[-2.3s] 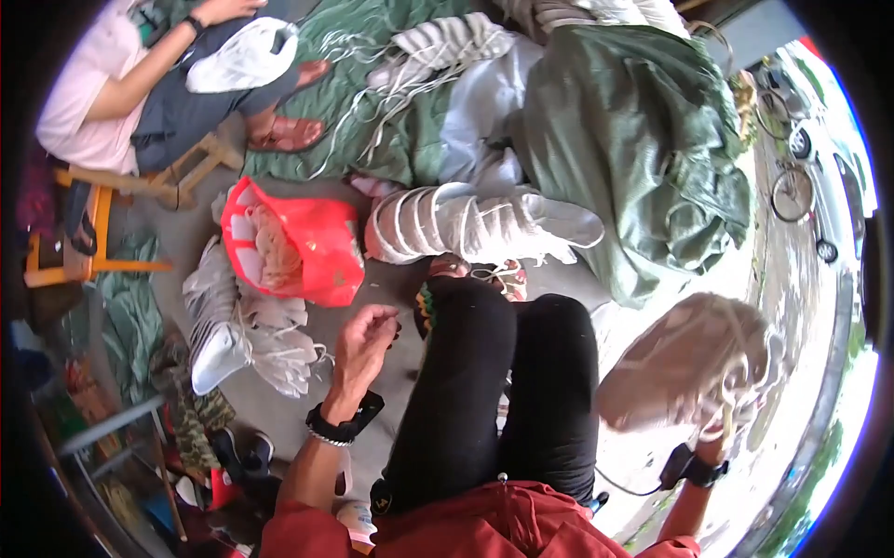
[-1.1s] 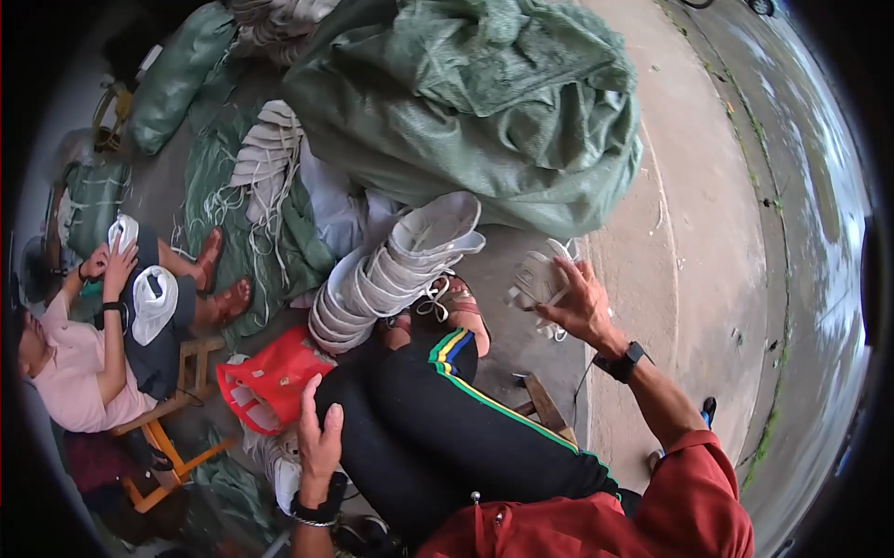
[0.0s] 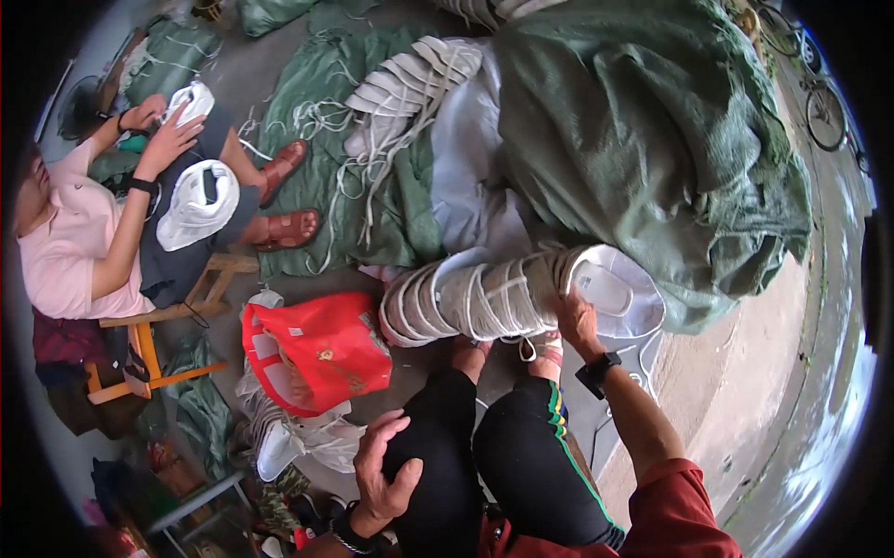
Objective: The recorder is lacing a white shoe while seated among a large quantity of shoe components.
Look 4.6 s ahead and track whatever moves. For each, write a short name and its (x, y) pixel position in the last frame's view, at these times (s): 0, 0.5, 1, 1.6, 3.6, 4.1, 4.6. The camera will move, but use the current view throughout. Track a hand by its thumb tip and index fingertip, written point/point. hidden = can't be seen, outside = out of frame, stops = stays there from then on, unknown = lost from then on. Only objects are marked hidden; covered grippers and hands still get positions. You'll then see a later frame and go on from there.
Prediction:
nested bunch of white shoe uppers: (405, 91) (405, 91) (405, 91) (405, 91) (402, 88) (408, 134) (396, 174)
white shoe upper with loose lace: hidden hidden hidden hidden (454, 56) (465, 115) (455, 152)
left hand: (419, 461)/(401, 420) (426, 457)/(409, 421) (379, 399)/(373, 389) (398, 286)/(376, 267) (377, 163)/(374, 161) (407, 253)/(407, 244) (366, 339)/(366, 327)
right hand: (554, 301)/(567, 285) (565, 301)/(570, 286) (586, 374)/(580, 371) (618, 403)/(597, 388) unknown

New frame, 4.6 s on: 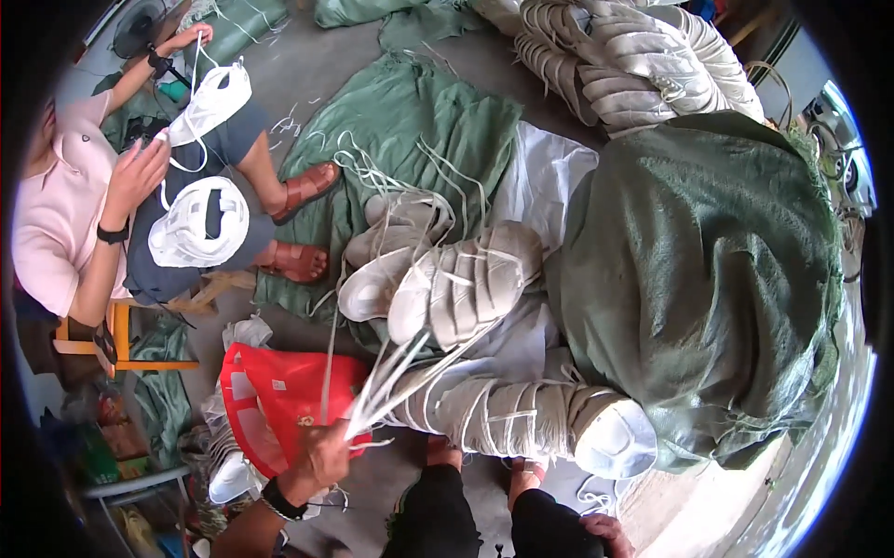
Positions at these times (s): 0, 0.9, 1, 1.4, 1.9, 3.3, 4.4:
nested bunch of white shoe uppers: (426, 272) (409, 285) stops
white shoe upper with loose lace: (500, 268) (484, 297) (486, 299) (484, 299) (490, 352) outside (530, 513)
left hand: (351, 442)/(354, 431) (470, 337)/(441, 327) (477, 338)/(447, 327) (480, 323)/(469, 323) (444, 407)/(457, 348) unknown
right hand: (502, 482)/(497, 443) outside/(586, 531) outside/(587, 530) outside/(585, 534) outside/(571, 543) outside outside/(596, 551)

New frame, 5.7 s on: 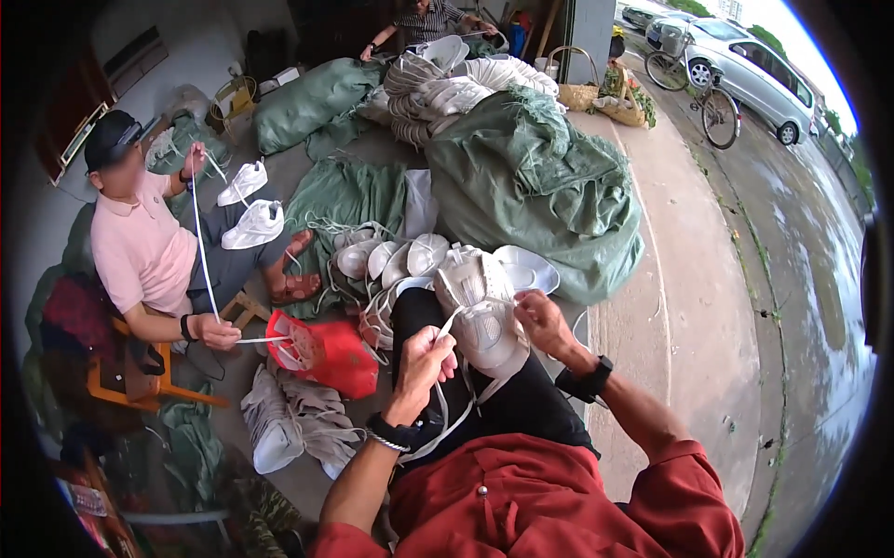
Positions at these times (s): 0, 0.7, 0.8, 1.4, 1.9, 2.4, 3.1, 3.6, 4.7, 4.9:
white shoelace: (447, 328) (375, 323) (362, 310) (531, 264) (530, 287) (460, 315) (420, 348) (435, 329) (432, 316) (433, 280)
left hand: (450, 336)/(452, 346) (290, 348)/(328, 375) (246, 335)/(278, 352) (312, 366)/(325, 360) (371, 301)/(385, 302) (270, 477)/(272, 482) (366, 347)/(369, 345) (437, 322)/(442, 331) (437, 315)/(433, 296) (434, 317)/(437, 295)
right hand: (517, 309)/(519, 309) (482, 341)/(471, 315) (471, 336)/(459, 308) (631, 190)/(628, 188) (740, 198)/(734, 191) (691, 276)/(689, 279) (455, 294)/(449, 292) (464, 321)/(446, 319) (468, 325)/(445, 312) (471, 266)/(456, 263)

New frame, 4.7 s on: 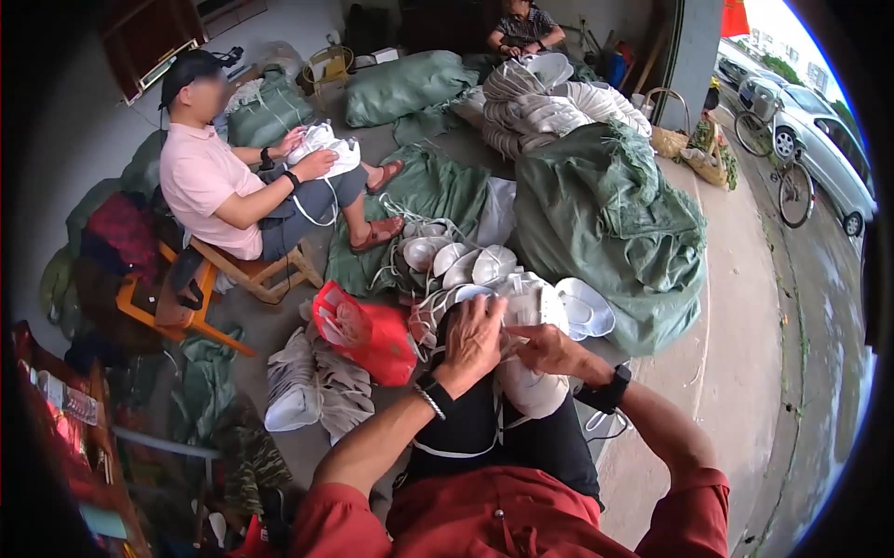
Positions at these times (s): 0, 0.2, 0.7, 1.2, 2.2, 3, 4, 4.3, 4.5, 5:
white shoelace: (503, 335) (520, 302) (508, 324) (503, 338) (549, 393) (500, 340) (507, 339) (520, 350) (521, 348) (512, 343)
left hand: (500, 332)/(502, 312) (496, 332)/(506, 312) (489, 335)/(493, 333) (490, 346)/(496, 343) (557, 446)/(561, 444) (408, 343)/(412, 334) (456, 341)/(454, 333) (491, 446)/(487, 431) (497, 415)/(499, 409) (407, 320)/(413, 336)
right hand: (527, 349)/(508, 330) (547, 294)/(533, 286) (517, 321)/(511, 319) (509, 344)/(509, 338) (639, 311)/(632, 301) (783, 376)/(781, 376) (750, 387)/(749, 387) (743, 397)/(742, 396) (739, 394)/(739, 398) (733, 399)/(731, 396)

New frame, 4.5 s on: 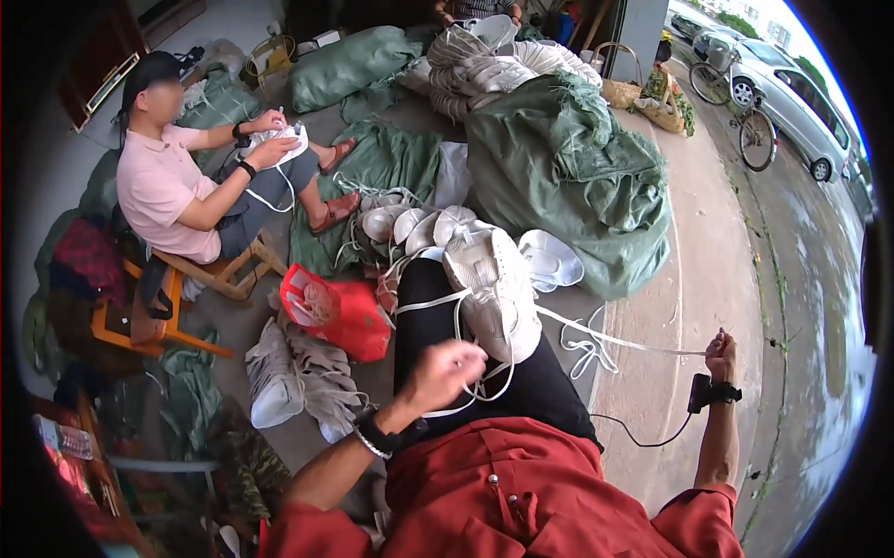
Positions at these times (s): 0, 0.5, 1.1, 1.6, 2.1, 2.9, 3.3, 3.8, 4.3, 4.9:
white shoelace: (492, 300) (481, 294) (448, 285) (491, 286) (478, 289) (484, 289) (493, 273) (490, 267) (481, 277) (447, 280)
left hand: (476, 367)/(477, 360) (369, 279)/(378, 295) (172, 323)/(176, 313) (473, 288)/(469, 287) (422, 292)/(422, 300) (459, 269)/(472, 274) (494, 265)/(502, 275) (495, 272)/(498, 284) (483, 282)/(484, 284) (402, 285)/(407, 276)
right hand: (721, 328)/(723, 331) (716, 333)/(714, 331) (662, 302)/(657, 304) (520, 290)/(516, 290) (538, 274)/(543, 274) (514, 277)/(516, 290) (514, 283)/(521, 287) (514, 275)/(507, 247) (501, 281)/(492, 270) (508, 281)/(505, 271)

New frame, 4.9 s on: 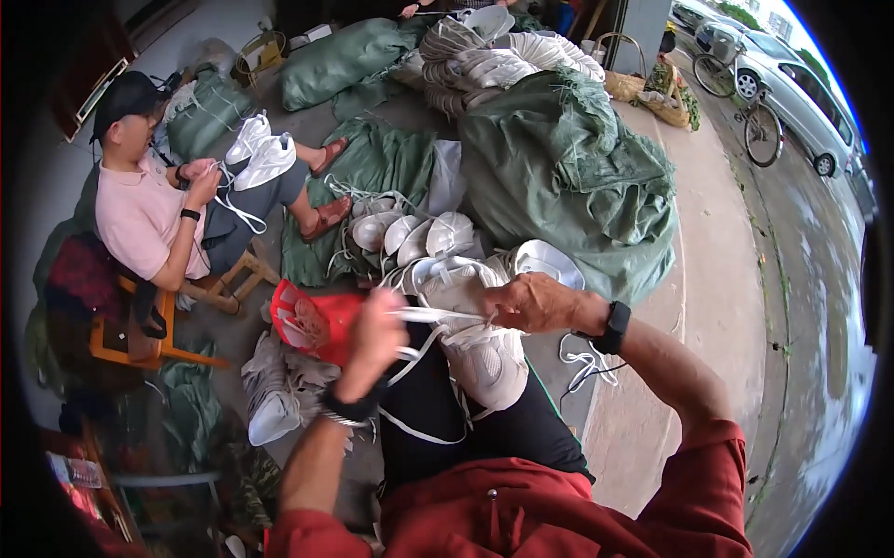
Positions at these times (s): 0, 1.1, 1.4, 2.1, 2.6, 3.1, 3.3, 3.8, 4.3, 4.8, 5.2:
white shoelace: (436, 317) (347, 320) (428, 313) (452, 329) (470, 316) (465, 320) (465, 325) (456, 319) (440, 330) (533, 289) (501, 318)
left hand: (390, 318)/(395, 309) (243, 351)/(252, 348) (281, 344)/(287, 338) (338, 357)/(339, 357) (473, 324)/(463, 321) (459, 346)/(448, 346) (457, 333)/(448, 334) (424, 339)/(420, 347) (333, 351)/(348, 357) (369, 356)/(392, 356) (311, 353)/(313, 362)
right hand: (500, 320)/(497, 308) (447, 334)/(440, 336) (551, 207)/(546, 213) (588, 247)/(579, 248) (491, 309)/(492, 297) (480, 299)/(480, 288) (478, 327)/(470, 318) (491, 318)/(491, 305) (508, 298)/(504, 297) (746, 175)/(742, 178) (804, 205)/(801, 204)

